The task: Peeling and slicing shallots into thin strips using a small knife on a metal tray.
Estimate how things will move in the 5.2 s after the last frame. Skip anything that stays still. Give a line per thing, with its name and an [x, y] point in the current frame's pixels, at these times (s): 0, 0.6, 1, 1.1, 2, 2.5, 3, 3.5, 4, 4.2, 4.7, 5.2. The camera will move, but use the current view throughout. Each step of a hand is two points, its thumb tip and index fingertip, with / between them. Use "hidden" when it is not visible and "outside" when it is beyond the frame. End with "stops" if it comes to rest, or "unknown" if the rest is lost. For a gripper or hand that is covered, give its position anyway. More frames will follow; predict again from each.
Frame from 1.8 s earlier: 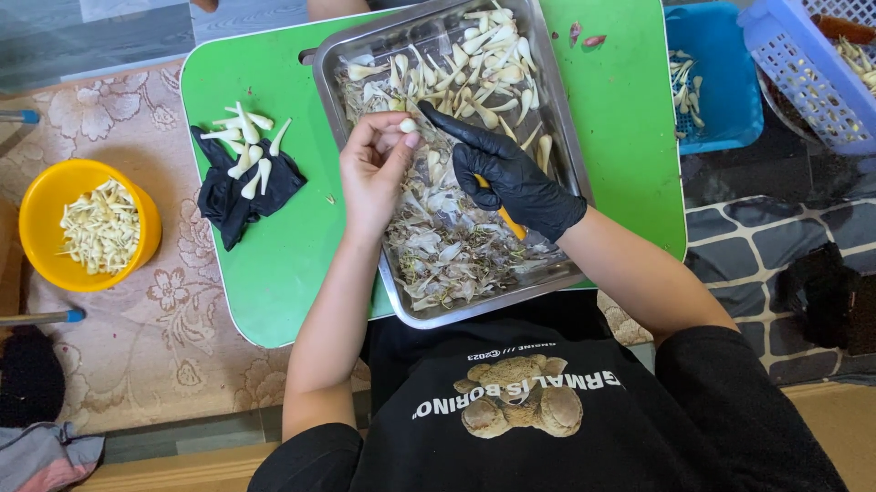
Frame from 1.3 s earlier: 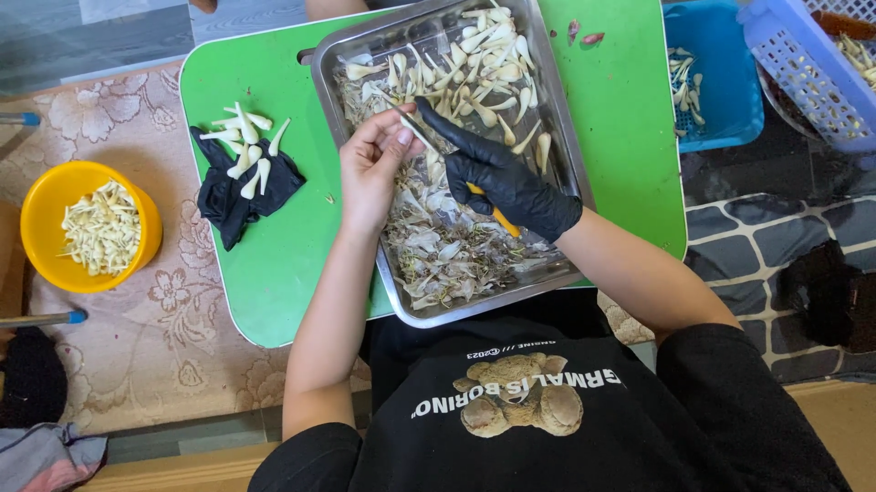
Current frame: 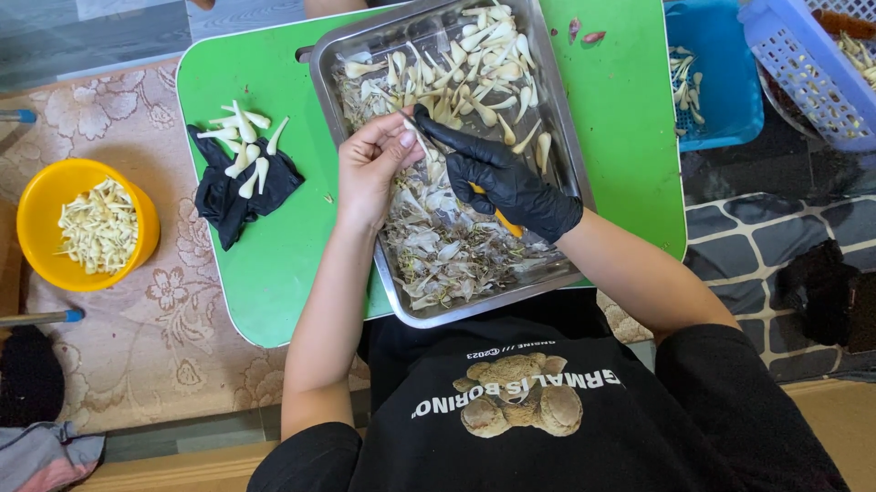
small knife with orange handle: [463, 175] [453, 165] [461, 167] [461, 166] [456, 163] [456, 156] [450, 167] [457, 153] [455, 164] [456, 163] [464, 155] [450, 172]
left hand: [410, 133]/[406, 109] [418, 140]/[415, 118] [417, 139]/[416, 118] [416, 144]/[415, 123] [416, 138]/[416, 120] [412, 143]/[420, 126] [404, 137]/[410, 106] [414, 139]/[420, 118] [413, 150]/[418, 118] [417, 142]/[418, 118] [415, 135]/[411, 111] [399, 136]/[388, 128]
right hand: [454, 159]/[432, 120] [449, 163]/[432, 116] [452, 155]/[430, 115] [455, 156]/[432, 118] [455, 158]/[434, 119] [448, 149]/[430, 107] [446, 166]/[432, 111] [449, 144]/[435, 103] [445, 172]/[431, 105] [443, 162]/[427, 106] [459, 143]/[448, 98] [451, 174]/[437, 123]

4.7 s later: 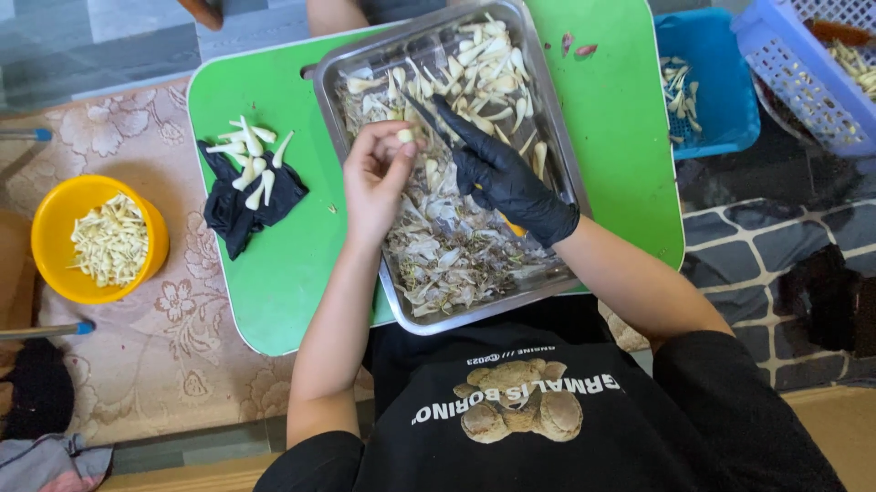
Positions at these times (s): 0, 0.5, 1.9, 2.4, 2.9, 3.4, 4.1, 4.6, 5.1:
small knife with orange handle: [463, 163] [450, 180] [482, 155] [475, 148] [468, 154] [465, 159] [467, 158] [475, 135] [480, 131]
pale shallot with thin stem: [405, 135] [396, 144] [413, 131] [184, 123] [187, 137] [219, 122] [235, 152] hidden hidden
left hand: [414, 144]/[411, 121] [400, 145]/[389, 138] [403, 148]/[412, 127] [198, 128]/[188, 126] [194, 137]/[192, 147] [197, 138]/[207, 134] [226, 142]/[235, 147] [368, 125]/[377, 109] [415, 110]/[407, 79]
right hand: [458, 152]/[447, 108] [451, 181]/[436, 132] [468, 144]/[458, 90] [464, 146]/[455, 114] [458, 155]/[452, 119] [462, 163]/[457, 130] [457, 161]/[453, 122] [471, 137]/[465, 104] [473, 139]/[465, 85]

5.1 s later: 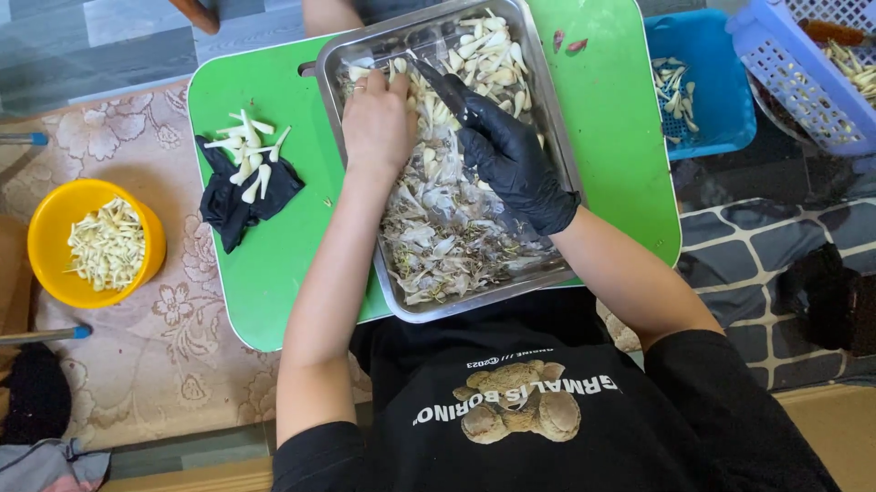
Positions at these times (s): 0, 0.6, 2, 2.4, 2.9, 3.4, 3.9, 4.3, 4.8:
small knife with orange handle: [469, 133] [454, 152] [443, 168] [448, 166] [448, 166] [468, 172] [445, 182] stops
pale shallot with thin stem: hidden [385, 118] [404, 137] [410, 151] [417, 148] [397, 132] [409, 138] [410, 147] [409, 139]
left hand: [407, 112]/[398, 81] [408, 126]/[398, 110] [413, 150]/[413, 152] [423, 153]/[416, 164] [429, 151]/[418, 143] [407, 143]/[393, 113] [410, 154]/[400, 122] [414, 155]/[404, 140] [413, 146]/[405, 133]
right hand: [462, 141]/[454, 87] [443, 157]/[435, 103] [444, 177]/[430, 134] [440, 171]/[432, 135] [446, 164]/[434, 133] [453, 150]/[439, 120] [443, 184]/[429, 135] [446, 176]/[428, 135] [443, 172]/[425, 121]

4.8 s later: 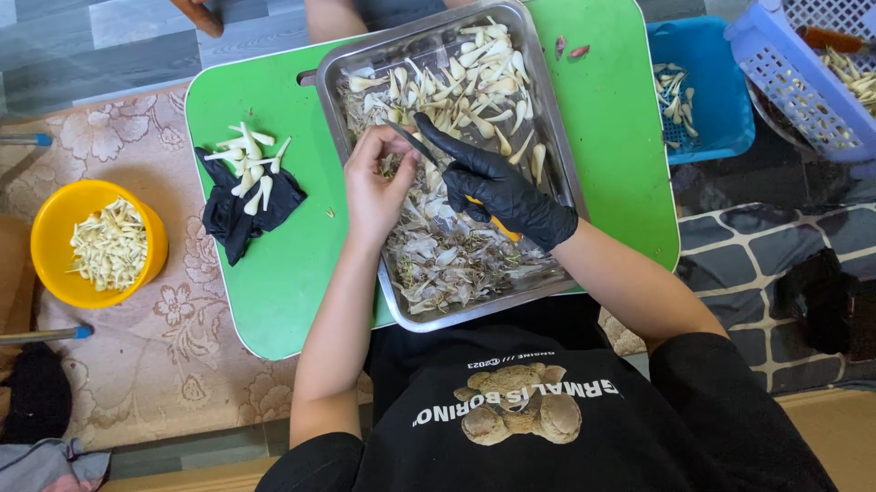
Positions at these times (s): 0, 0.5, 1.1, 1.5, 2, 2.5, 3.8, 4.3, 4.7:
right hand: [445, 176]/[428, 125] [440, 175]/[430, 139] [430, 164]/[416, 135] [441, 184]/[425, 134] [446, 185]/[429, 138] [439, 187]/[417, 140] [442, 184]/[425, 141] [446, 179]/[427, 145] [441, 187]/[422, 144]

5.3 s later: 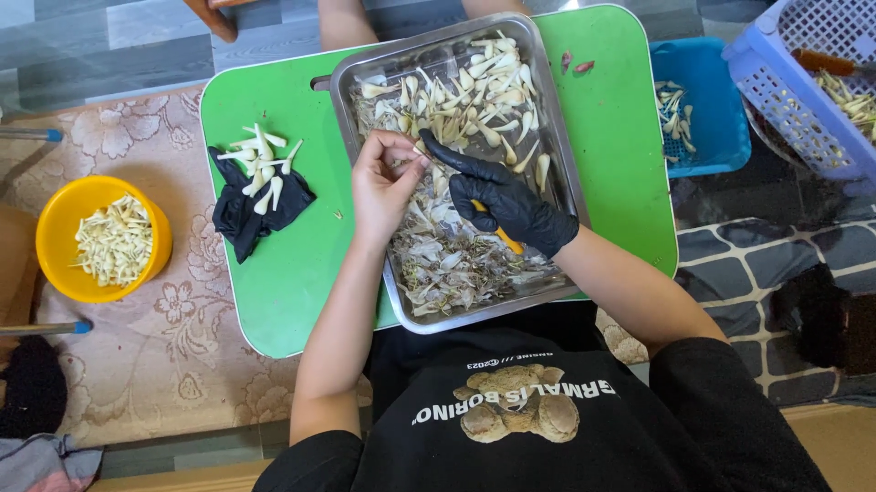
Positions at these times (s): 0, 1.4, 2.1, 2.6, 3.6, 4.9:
right hand: [458, 178]/[439, 151] [461, 166]/[444, 135] [458, 173]/[442, 140] [451, 182]/[435, 139] [462, 170]/[442, 140] [462, 170]/[447, 136]

